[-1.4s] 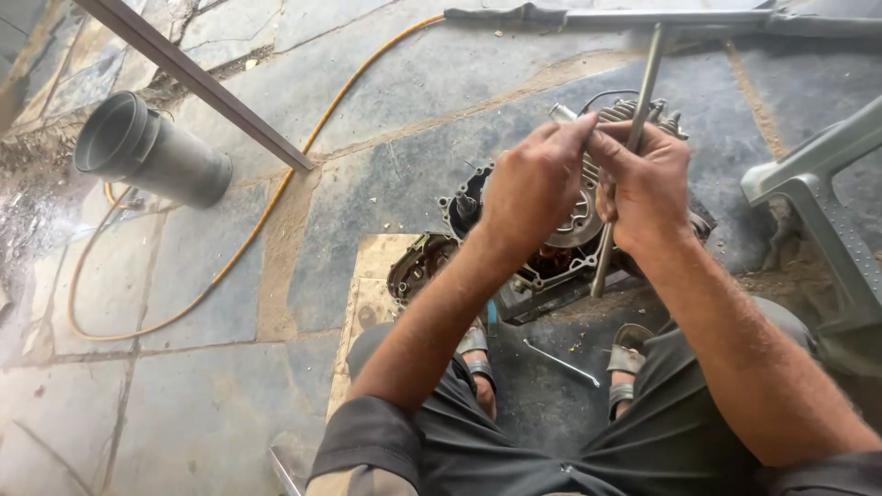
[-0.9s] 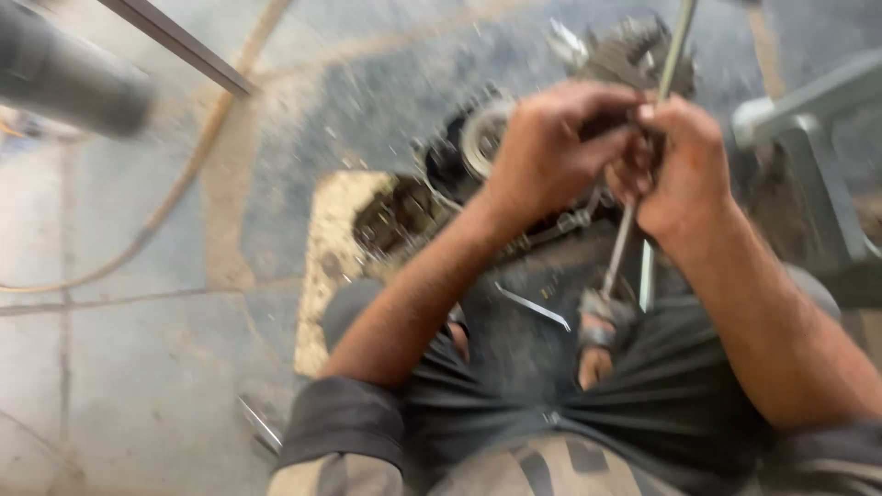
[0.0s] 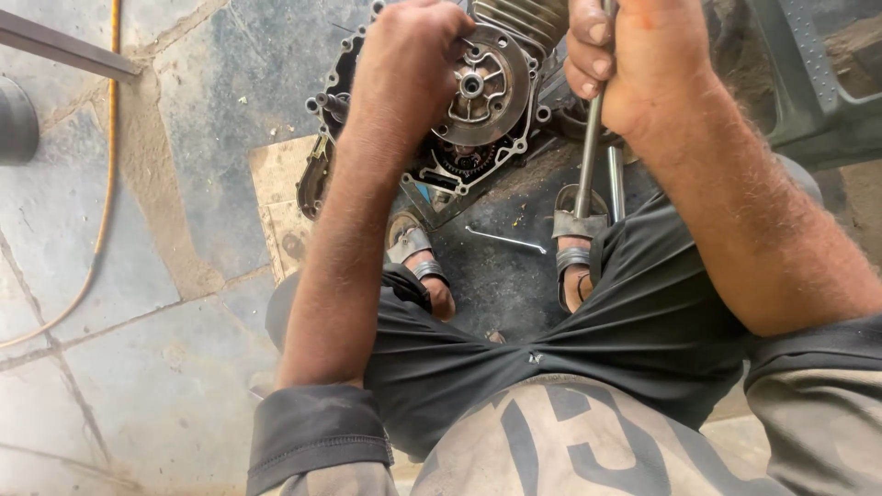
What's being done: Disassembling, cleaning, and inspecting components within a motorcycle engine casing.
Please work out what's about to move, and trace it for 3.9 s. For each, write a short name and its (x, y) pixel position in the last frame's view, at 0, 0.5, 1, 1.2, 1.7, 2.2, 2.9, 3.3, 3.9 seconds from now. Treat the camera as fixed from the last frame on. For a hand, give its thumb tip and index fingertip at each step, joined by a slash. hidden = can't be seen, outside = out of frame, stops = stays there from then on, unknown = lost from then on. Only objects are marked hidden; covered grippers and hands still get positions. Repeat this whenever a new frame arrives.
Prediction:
steel T-handle socket wrench: (606, 34) (615, 39) outside outside outside outside stops
left hand: (458, 34)/(464, 30) (468, 70)/(474, 60) (457, 59)/(457, 48) (461, 67)/(460, 55) (469, 68)/(465, 55) (459, 57)/(455, 47) (460, 47)/(453, 41) (479, 58)/(465, 54) (474, 57)/(456, 40)
right hand: outside/(608, 15) outside outside outside outside stops

